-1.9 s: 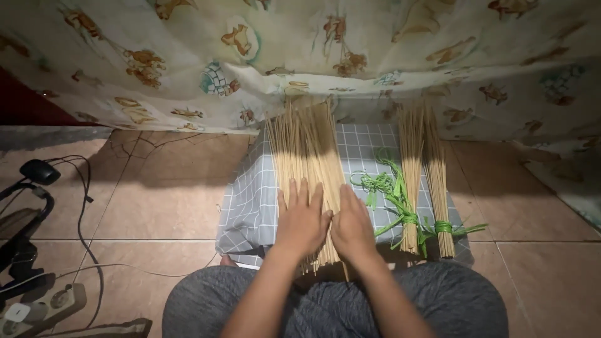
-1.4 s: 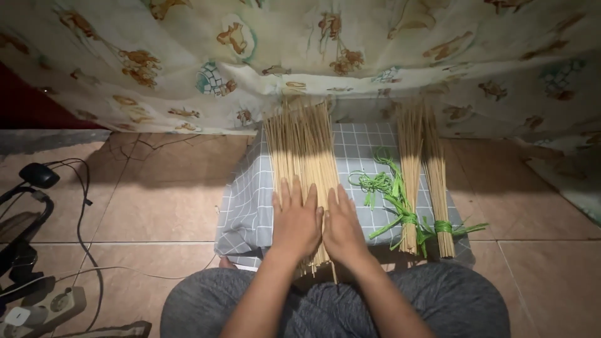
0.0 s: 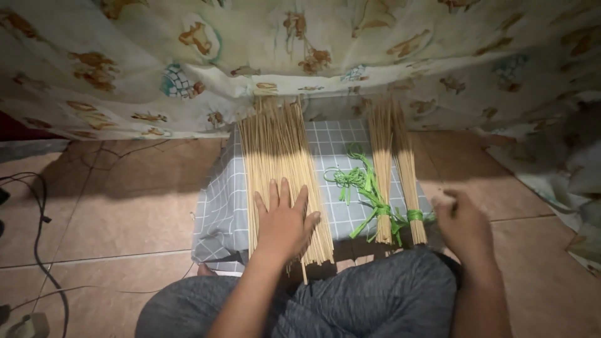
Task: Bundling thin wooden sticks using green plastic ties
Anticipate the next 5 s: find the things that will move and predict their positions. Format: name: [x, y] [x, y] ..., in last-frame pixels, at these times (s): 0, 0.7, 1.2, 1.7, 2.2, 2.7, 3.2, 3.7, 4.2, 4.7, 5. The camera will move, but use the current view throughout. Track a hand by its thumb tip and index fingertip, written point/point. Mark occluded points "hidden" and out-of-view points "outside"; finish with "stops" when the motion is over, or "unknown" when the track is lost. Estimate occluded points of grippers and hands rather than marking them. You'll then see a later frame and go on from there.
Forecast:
bundle of wooden sticks: [407, 174] [407, 177] [476, 200] [240, 162] [222, 177] [223, 174] [227, 174] [236, 178] [258, 187] [256, 179] [223, 172]
green plastic tie: [415, 216] [415, 219] [505, 266] [309, 257] [287, 257] [284, 252] [285, 254] [281, 258] [285, 264] [285, 263] [275, 248]
left hand: [317, 212]/[303, 189] [315, 270]/[312, 209] [331, 236]/[317, 199] [289, 200]/[283, 184] [264, 196]/[269, 173] [258, 184]/[265, 180] [251, 182]/[263, 192] [254, 182]/[265, 196] [272, 182]/[279, 197] [272, 178]/[282, 190] [233, 167]/[249, 174]
right hand: [440, 204]/[444, 195] [412, 231]/[431, 201] [495, 280]/[510, 266] [301, 273]/[310, 242] [299, 273]/[288, 238] [300, 257]/[299, 257] [303, 259]/[300, 250] [297, 267]/[288, 258] [298, 278]/[308, 282] [296, 295]/[313, 293] [333, 247]/[341, 261]

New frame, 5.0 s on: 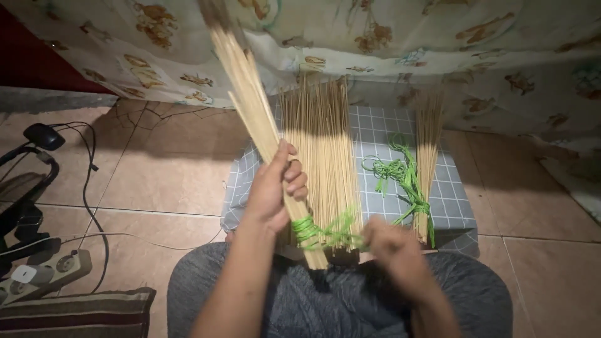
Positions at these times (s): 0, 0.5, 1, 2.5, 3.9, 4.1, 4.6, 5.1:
bundle of wooden sticks: [269, 146] [304, 146] [225, 132] [329, 171] hidden hidden hidden hidden
green plastic tie: [312, 231] [346, 280] [425, 212] [413, 190] [413, 190] [413, 190] [413, 190] hidden
left hand: [280, 142]/[294, 152] [339, 175]/[341, 170] [271, 148]/[278, 151] [325, 171]/[306, 163] [320, 184]/[323, 161] [330, 182]/[323, 162] [335, 181]/[320, 158] [348, 189]/[333, 161]
right hand: [370, 240]/[378, 256] [320, 241]/[314, 234] [414, 182]/[420, 180] [333, 202]/[351, 185] [342, 202]/[341, 181] [341, 198]/[342, 178] [344, 197]/[350, 178] [396, 198]/[388, 182]

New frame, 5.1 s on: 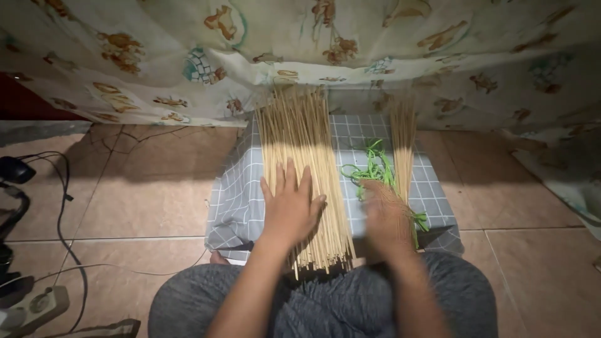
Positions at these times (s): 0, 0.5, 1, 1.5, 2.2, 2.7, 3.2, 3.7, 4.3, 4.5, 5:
bundle of wooden sticks: [403, 171] [399, 166] [407, 164] [398, 163] [392, 153] [439, 176] [325, 139] [327, 139] [327, 140] [329, 141] [337, 140]
green plastic tie: [418, 220] [399, 208] [411, 198] [405, 201] [399, 193] [464, 226] [348, 253] [354, 231] [356, 231] [355, 233] [351, 235]
left hand: [322, 195]/[306, 169] [344, 213]/[327, 186] [343, 212]/[326, 186] [342, 214]/[326, 187] [342, 214]/[325, 186] [348, 201]/[338, 176] [340, 222]/[368, 229] [331, 216]/[361, 224] [332, 219]/[363, 225] [329, 215]/[363, 224] [331, 216]/[353, 229]
right hand: [369, 199]/[361, 184] [395, 196]/[409, 179] [408, 176]/[405, 183] [383, 186]/[392, 182] [381, 179]/[393, 170] [447, 225]/[458, 194] [337, 231]/[345, 178] [334, 230]/[343, 181] [335, 229]/[345, 180] stops

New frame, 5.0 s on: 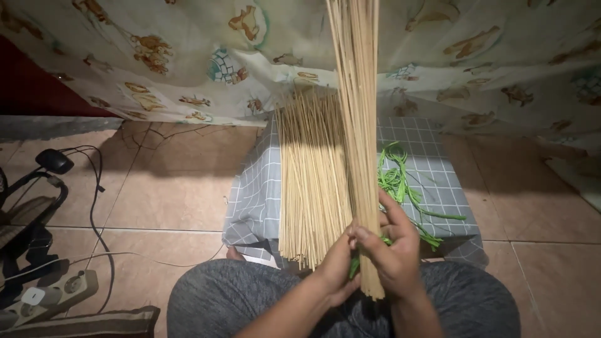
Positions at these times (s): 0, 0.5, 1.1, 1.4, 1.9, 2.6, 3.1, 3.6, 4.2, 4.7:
bundle of wooden sticks: [362, 146] [366, 147] [365, 147] [304, 156] [287, 148] [274, 149] [280, 151] [259, 151] [276, 157] [266, 148]
green plastic tie: [380, 241] [381, 243] [371, 242] [343, 243] [327, 235] [320, 240] [324, 237] [317, 235] [334, 252] [334, 235]
left hand: [351, 221]/[374, 236] [352, 217]/[381, 226] [342, 209]/[357, 209] [344, 204]/[345, 189] [307, 186]/[326, 190] [315, 185]/[321, 197] [320, 187]/[326, 189] [303, 178]/[307, 188] [324, 199]/[340, 195] [324, 191]/[330, 199]
right hand: [358, 235]/[371, 187] [361, 234]/[374, 189] [408, 228]/[378, 185] [364, 224]/[340, 197] [343, 243]/[340, 236] [334, 246]/[332, 240] [341, 243]/[341, 242] [426, 209]/[391, 178] [341, 248]/[316, 229] [383, 233]/[376, 220]

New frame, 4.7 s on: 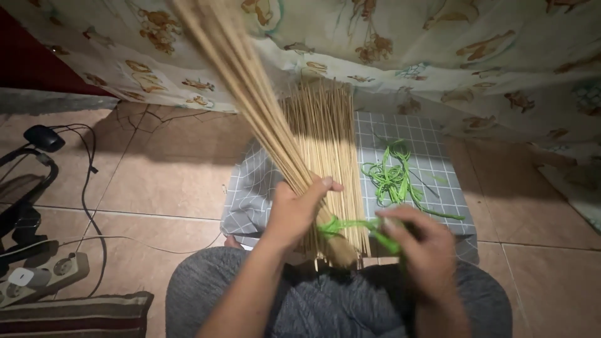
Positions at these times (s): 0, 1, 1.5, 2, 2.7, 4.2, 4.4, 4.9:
pile of loose wooden sticks: [327, 163] [327, 163] [327, 163] [327, 163] [327, 163] [327, 163] [327, 163] [341, 166]
bundle of wooden sticks: [272, 136] [253, 124] [252, 126] [227, 125] [219, 135] [327, 154] [325, 158] hidden
green plastic tie: [336, 227] [350, 230] [344, 230] [356, 239] [441, 169] hidden hidden hidden
left hand: [329, 183]/[334, 192] [332, 180]/[345, 184] [327, 178]/[341, 188] [310, 167]/[321, 177] [291, 163]/[295, 184] [335, 167]/[328, 187] [328, 174]/[304, 166] [320, 173]/[303, 162]
right hand: [386, 228]/[379, 215] [329, 246]/[343, 205] [324, 245]/[347, 191] [339, 242]/[338, 200] [434, 180]/[438, 155] [343, 197]/[333, 195] [330, 193]/[347, 180] [341, 196]/[345, 182]

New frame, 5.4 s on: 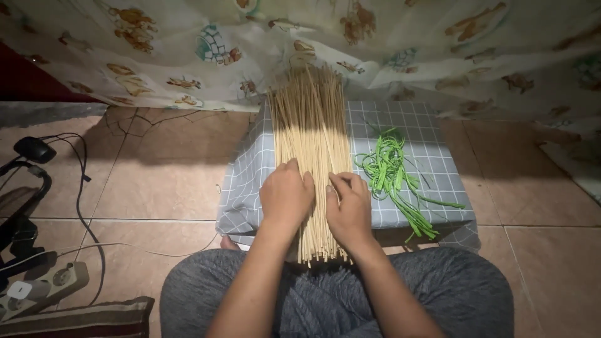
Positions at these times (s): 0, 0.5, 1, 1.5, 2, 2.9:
left hand: [305, 175]/[292, 165] [293, 174]/[283, 167] [289, 170]/[280, 160] [314, 182]/[303, 164] [319, 181]/[303, 160] [300, 172]/[283, 161]
right hand: [328, 189]/[328, 179] [322, 188]/[337, 177] [319, 191]/[342, 173] stops

